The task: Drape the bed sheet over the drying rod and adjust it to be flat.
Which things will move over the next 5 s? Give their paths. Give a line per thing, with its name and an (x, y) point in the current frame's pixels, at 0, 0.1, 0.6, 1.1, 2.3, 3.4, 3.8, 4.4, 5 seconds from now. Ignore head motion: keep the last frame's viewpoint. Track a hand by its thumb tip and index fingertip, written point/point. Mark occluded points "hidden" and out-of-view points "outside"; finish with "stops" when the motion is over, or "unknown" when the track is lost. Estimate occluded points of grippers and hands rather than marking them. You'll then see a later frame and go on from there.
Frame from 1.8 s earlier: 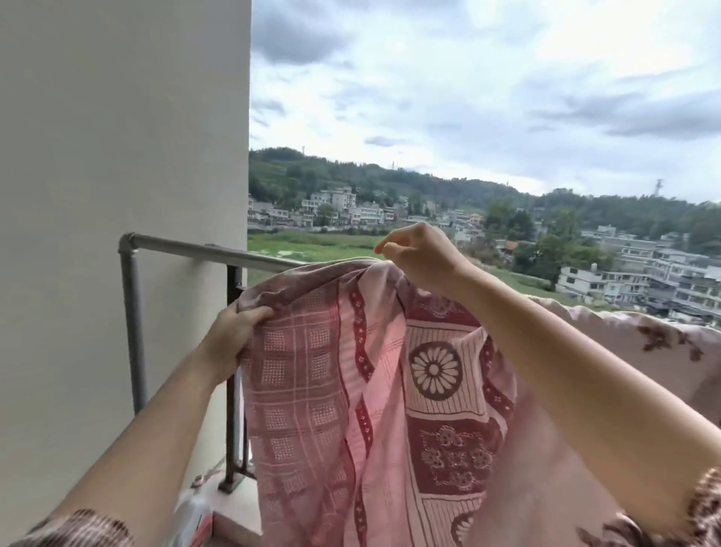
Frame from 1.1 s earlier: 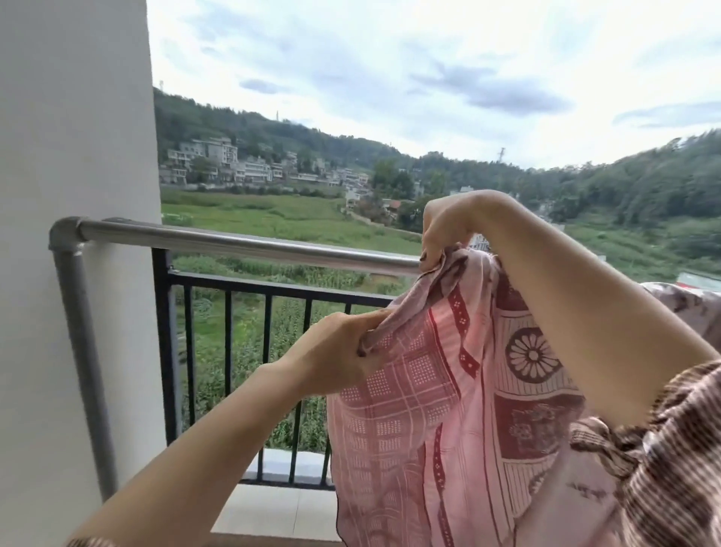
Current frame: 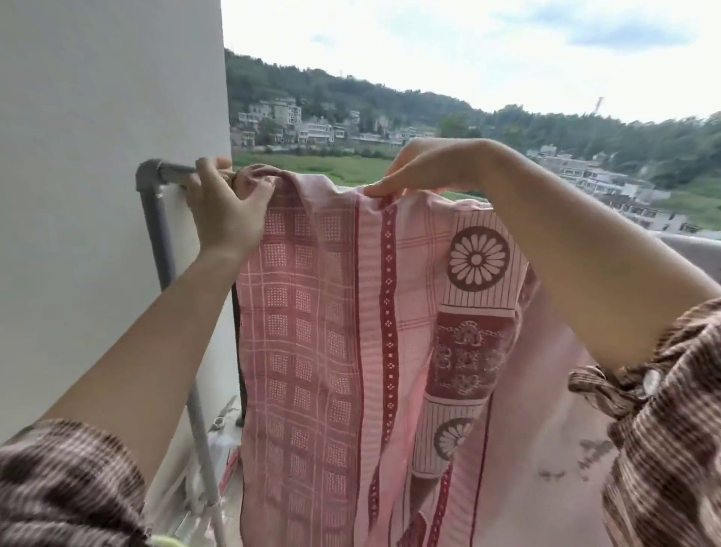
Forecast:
pink floral bed sheet: (422, 361) (425, 373) (405, 335) (335, 297) (325, 284) outside outside outside outside
left hand: (272, 174)/(232, 165) (281, 204)/(247, 207) (234, 174)/(239, 184) (233, 161)/(210, 145) (198, 147)/(196, 156) (695, 238)/(689, 227) (702, 185)/(683, 188) outside outside
right hand: (366, 192)/(392, 212) (361, 195)/(382, 212) (383, 117)/(386, 138) (326, 166)/(339, 181) (286, 186)/(308, 200) outside outside outside outside

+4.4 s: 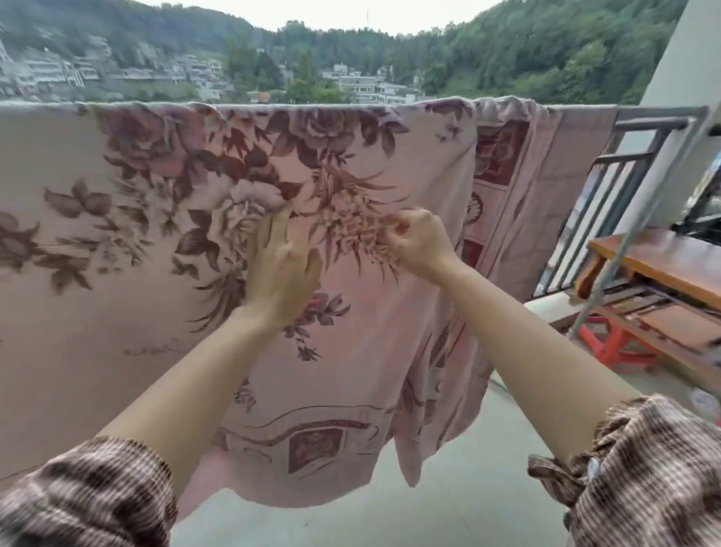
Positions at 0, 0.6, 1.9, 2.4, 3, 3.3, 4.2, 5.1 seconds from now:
pink floral bed sheet: (327, 282) (407, 245) (600, 184) (616, 182) (681, 169) (693, 174) (714, 168) (706, 179)
left hand: (310, 247)/(305, 219) (529, 237)/(528, 205) (638, 125)/(629, 99) (629, 130)/(618, 121) (669, 100)/(662, 103) (685, 114)/(679, 118) outside (718, 127)/(720, 135)
right hand: (384, 231)/(380, 225) (559, 216)/(561, 211) (657, 119)/(650, 118) (645, 108)/(632, 107) (638, 101)/(626, 109) (648, 100)/(640, 109) (692, 108)/(697, 106) (701, 165)/(696, 163)

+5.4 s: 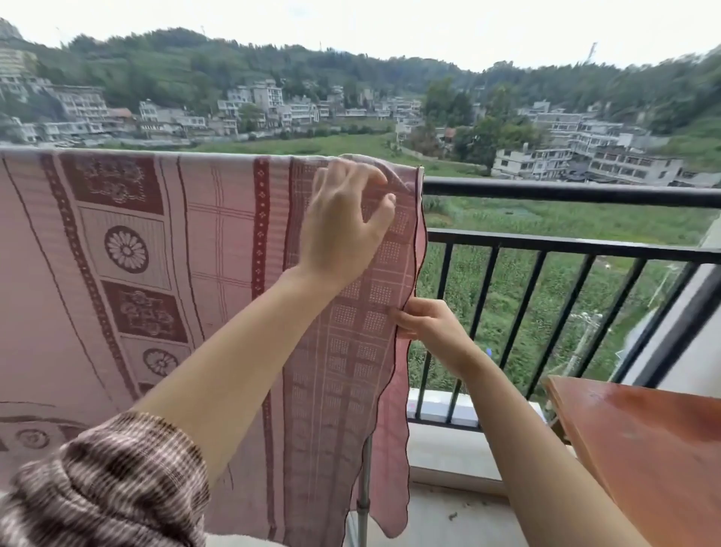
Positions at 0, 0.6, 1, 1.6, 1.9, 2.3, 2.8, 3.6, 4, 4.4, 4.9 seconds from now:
pink floral bed sheet: (197, 316) (191, 328) (209, 327) (210, 289) (195, 269) (182, 291) (193, 302) (193, 302) (193, 302) (193, 302) outside
left hand: (389, 191)/(379, 185) (351, 298)/(340, 280) (401, 325)/(378, 346) (374, 188)/(356, 140) (353, 159)/(350, 154) (204, 156)/(211, 148) outside outside outside outside outside
right hand: (387, 314)/(383, 318) (417, 300)/(410, 290) (410, 290)/(401, 287) (410, 187)/(411, 153) (419, 179)/(414, 168) (289, 130)/(274, 134) outside outside outside outside outside

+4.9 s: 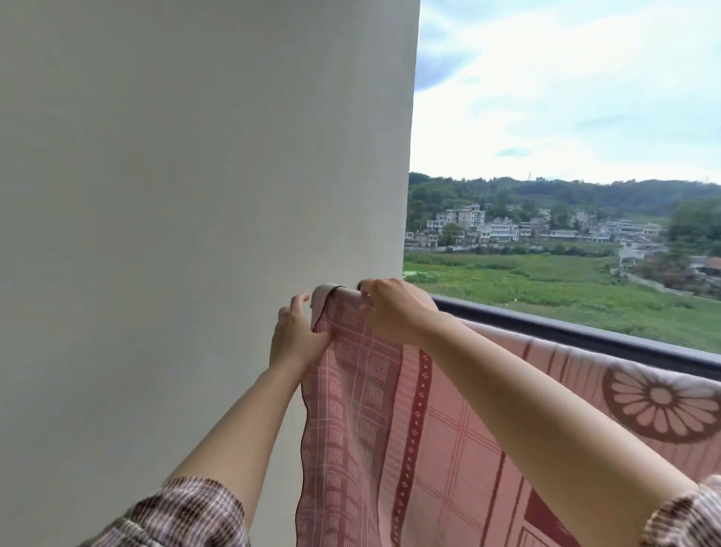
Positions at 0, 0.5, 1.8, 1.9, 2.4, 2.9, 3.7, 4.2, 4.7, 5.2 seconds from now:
pink floral bed sheet: (473, 440) (401, 410) (403, 406) (403, 402) (394, 376) (400, 440) (406, 492) (438, 505) (427, 468) (415, 460)
left hand: (331, 324)/(304, 295) (298, 262)/(308, 278) (327, 275)/(324, 276) (328, 275)/(326, 278) (318, 263)/(323, 276) (313, 278)/(304, 273) (281, 271)/(275, 283) (307, 282)/(304, 296) (312, 274)/(313, 287) (306, 294)/(311, 297)
right hand: (368, 302)/(368, 305) (317, 275)/(332, 288) (347, 293)/(339, 293) (354, 294)/(340, 290) (343, 262)/(338, 263) (327, 287)/(339, 290) (334, 280)/(337, 285) (365, 299)/(373, 310) (367, 286)/(378, 313) (360, 277)/(363, 301)

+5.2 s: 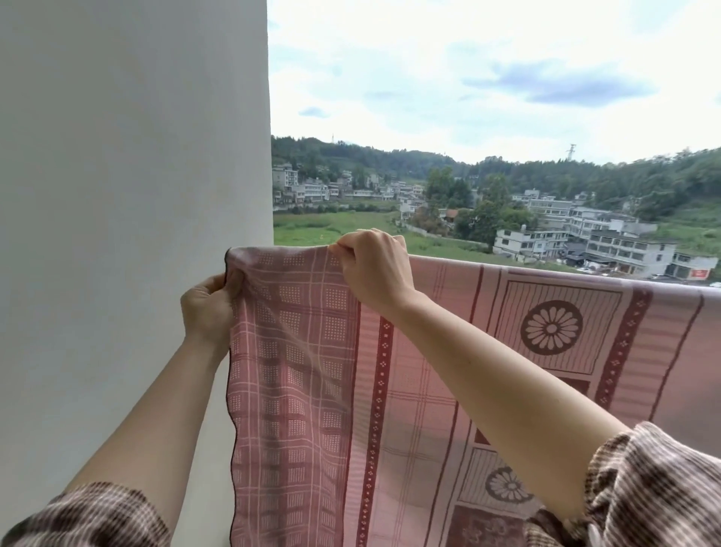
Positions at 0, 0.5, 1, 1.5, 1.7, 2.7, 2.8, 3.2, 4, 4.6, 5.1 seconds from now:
pink floral bed sheet: (434, 406) (436, 412) (398, 387) (392, 375) (387, 376) (366, 381) (366, 383) (368, 386) (469, 399) (549, 425) outside
left hand: (242, 272)/(247, 274) (266, 327)/(282, 330) (259, 312)/(263, 306) (256, 305)/(261, 312) (255, 315)/(253, 324) (268, 359)/(257, 378) (250, 342)/(255, 353) (246, 324)/(251, 325) (339, 518)/(325, 482) (477, 459)/(490, 447) (456, 465)/(446, 435)
right hand: (340, 241)/(344, 268) (322, 255)/(323, 265) (267, 272)/(278, 268) (257, 262)/(277, 268) (266, 263)/(278, 269) (242, 289)/(237, 303) (242, 292)/(237, 304) (245, 319)/(224, 317) (337, 444)/(321, 417) (545, 473)/(521, 462) outside

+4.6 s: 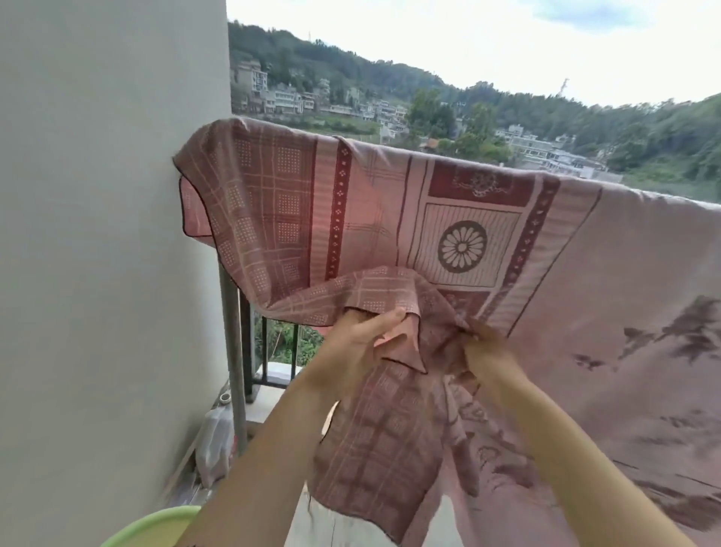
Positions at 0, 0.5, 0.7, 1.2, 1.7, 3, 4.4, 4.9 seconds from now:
pink floral bed sheet: (473, 305) (606, 319) (616, 313) (572, 303) (504, 332) (426, 304) (632, 351) (632, 351)
left hand: (403, 317)/(416, 308) (389, 333)/(384, 309) (450, 283)/(438, 224) (432, 352)/(437, 348) (314, 389)/(315, 378) (211, 156)/(218, 170) (630, 214)/(638, 187) outside
right hand: (462, 340)/(445, 332) outside outside (594, 183)/(689, 82) (624, 143)/(623, 156) (325, 150)/(328, 131) outside outside

